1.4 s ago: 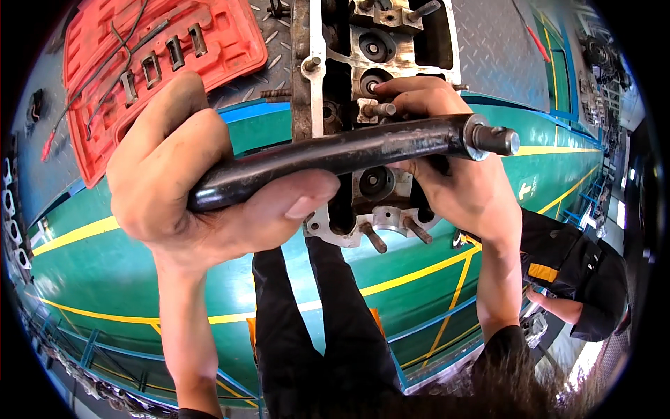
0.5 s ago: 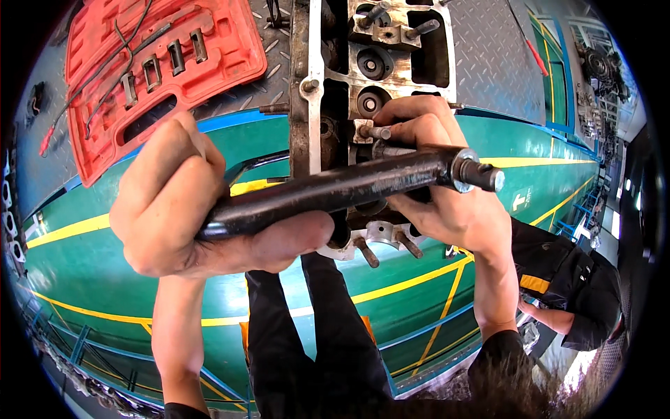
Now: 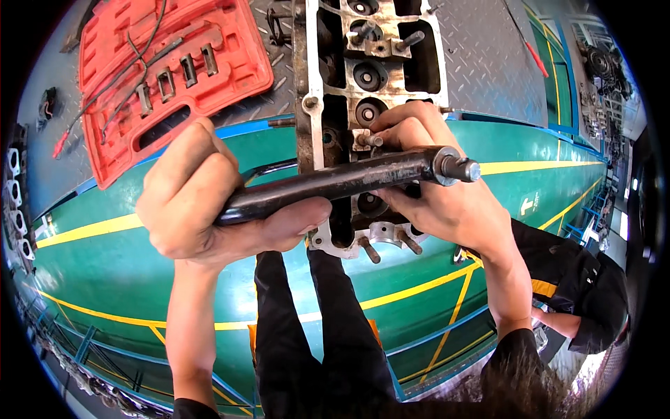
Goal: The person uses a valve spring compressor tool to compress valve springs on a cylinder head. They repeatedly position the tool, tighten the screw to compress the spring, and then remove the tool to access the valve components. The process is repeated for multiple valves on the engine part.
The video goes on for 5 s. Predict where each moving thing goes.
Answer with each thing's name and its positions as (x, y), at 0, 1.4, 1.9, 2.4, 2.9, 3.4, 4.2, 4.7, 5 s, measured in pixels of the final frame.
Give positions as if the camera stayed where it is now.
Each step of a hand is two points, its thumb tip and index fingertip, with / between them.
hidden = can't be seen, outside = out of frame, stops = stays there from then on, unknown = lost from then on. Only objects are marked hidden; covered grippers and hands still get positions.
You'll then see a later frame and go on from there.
black C-shaped valve spring compressor: (304, 186) (286, 75) (280, 116) (281, 108) (257, 112) (257, 112) (247, 148) (259, 100) (257, 95)
left hand: (330, 199)/(222, 182) (288, 70)/(213, 94) (296, 109)/(205, 122) (141, 156)/(153, 108) (293, 312)/(289, 303) (259, 295)/(276, 290) (411, 263)/(384, 238) (435, 231)/(423, 219) (411, 253)/(382, 241)
right hand: (405, 141)/(419, 84) (392, 83)/(402, 25) (388, 95)/(395, 32) (419, 102)/(428, 30) (463, 249)/(461, 230) (477, 128)/(462, 107) (446, 103)/(390, 95) (443, 69)/(402, 78) (442, 63)/(401, 73)

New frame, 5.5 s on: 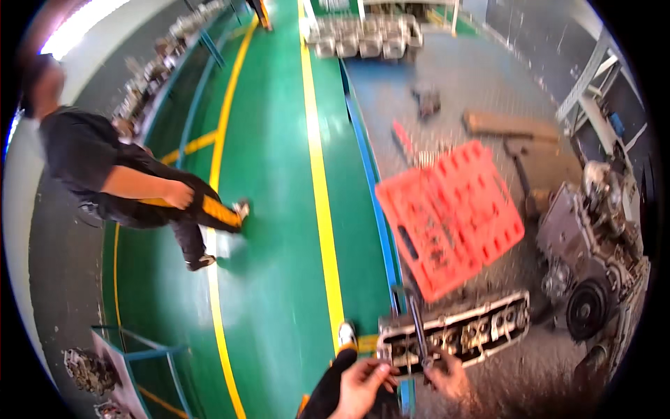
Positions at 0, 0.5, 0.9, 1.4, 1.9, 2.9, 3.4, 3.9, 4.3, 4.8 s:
short thin metal rod: hidden hidden hidden hidden hidden hidden (276, 400) outside (476, 387) (476, 374)
left hand: (388, 368)/(389, 363) (401, 362)/(405, 352) (403, 366)/(399, 366) (409, 364)/(403, 363) (408, 373)/(404, 370) (360, 377)/(364, 370) (331, 395)/(331, 389) (335, 389)/(337, 388) (326, 379)/(327, 377) (347, 376)/(346, 369)
right hand: (425, 369)/(430, 350) (421, 365)/(429, 343) (426, 364)/(429, 350) (426, 363)/(428, 352) (427, 367)/(426, 355) (430, 369)/(433, 352) (293, 418)/(293, 384) outside (475, 399)/(477, 400) (464, 391)/(471, 383)

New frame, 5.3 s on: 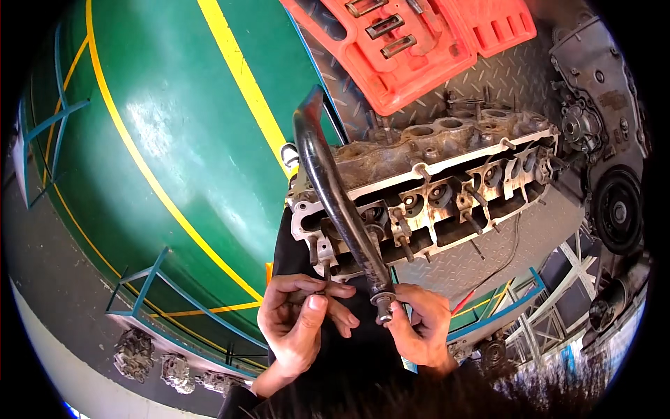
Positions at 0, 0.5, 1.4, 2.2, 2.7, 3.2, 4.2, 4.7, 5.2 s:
black C-shaped valve spring compressor: (320, 173) (287, 176) (352, 171) (308, 190) (306, 200) (320, 203) (264, 203) (261, 192) (257, 185)
left hand: (313, 296)/(310, 282) (312, 287)/(303, 285) (354, 257)/(345, 259) (349, 242)/(335, 233) (351, 255)/(346, 243) (354, 253)/(333, 236) (344, 267)/(338, 225) (345, 290)/(346, 220) (342, 298)/(340, 233)
right hand: (386, 303)/(384, 290) (403, 296)/(402, 270) (395, 277)/(390, 222) (398, 277)/(376, 242) (393, 280)/(371, 237) (390, 274)/(370, 237) (377, 270)/(363, 253) (378, 263)/(362, 241) (378, 260)/(362, 237)

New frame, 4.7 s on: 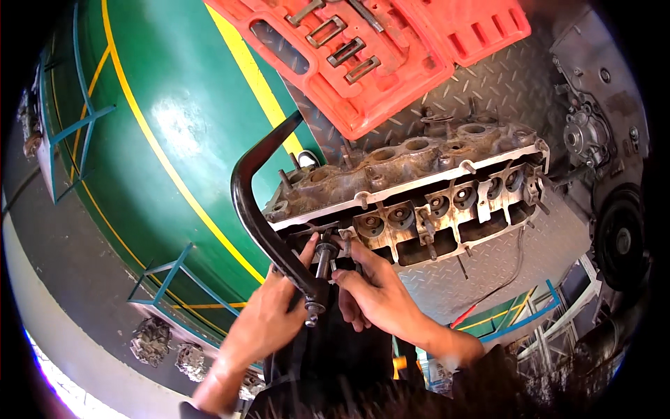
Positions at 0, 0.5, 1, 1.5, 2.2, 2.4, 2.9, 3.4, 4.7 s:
black C-shaped valve spring compressor: (246, 209) (243, 203) (231, 200) (227, 179) (224, 176) (221, 179) (214, 175) (218, 181) (235, 238)
left hand: (313, 294)/(316, 235) (307, 301)/(315, 245) (315, 298)/(303, 248) (287, 265)/(281, 233) (287, 278)/(283, 246) (289, 282)/(284, 250) (286, 284)/(280, 252) (279, 289)/(273, 254) (324, 307)/(318, 255)
right hand: (337, 275)/(334, 253) (339, 273)/(336, 249) (331, 273)/(329, 248) (313, 245)/(316, 259) (310, 247)/(317, 245) (312, 248)/(316, 239) (303, 248)/(309, 240) (317, 250)/(315, 246) (337, 271)/(339, 267)

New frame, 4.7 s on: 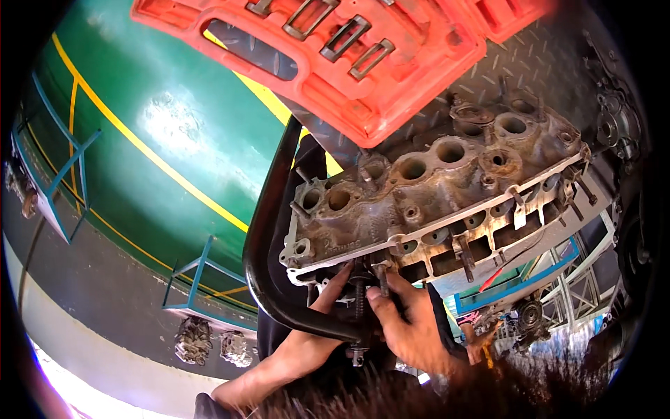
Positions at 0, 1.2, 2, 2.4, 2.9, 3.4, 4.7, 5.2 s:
black C-shaped valve spring compressor: (258, 278) (265, 279) (263, 283) (258, 284) (259, 283) (257, 280) (291, 269) (296, 261)
left hand: (362, 324)/(346, 267) (354, 329)/(344, 273) (354, 329)/(342, 278) (354, 331)/(342, 278) (351, 327)/(341, 275) (350, 323)/(342, 272) (379, 328)/(353, 271) (382, 329)/(353, 273)
right hand: (371, 294)/(371, 283) (369, 290)/(373, 278) (371, 295)/(373, 280) (371, 297)/(373, 283) (369, 298)/(372, 281) (369, 295)/(371, 274) (377, 289)/(384, 265) (385, 289)/(394, 258)

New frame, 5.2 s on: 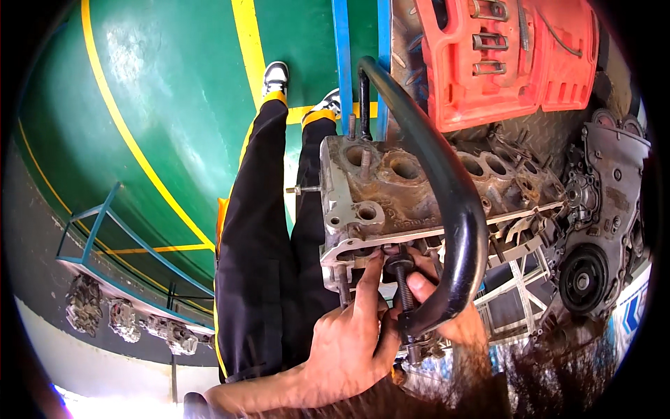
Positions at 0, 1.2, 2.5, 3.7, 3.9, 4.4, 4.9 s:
black C-shaped valve spring compressor: (463, 220) (335, 192) stops
left hand: (388, 323)/(363, 257) (358, 267)/(378, 247) (342, 255)/(351, 252) (357, 359)/(365, 346) (352, 347)/(355, 340) (330, 326)/(319, 324) (351, 262)/(349, 251)
right hand: (408, 277)/(397, 248) (423, 279)/(399, 264) (431, 286)/(410, 268) (376, 356)/(380, 347) (366, 348)/(370, 339) (368, 331)/(372, 311) (396, 307)/(402, 253)

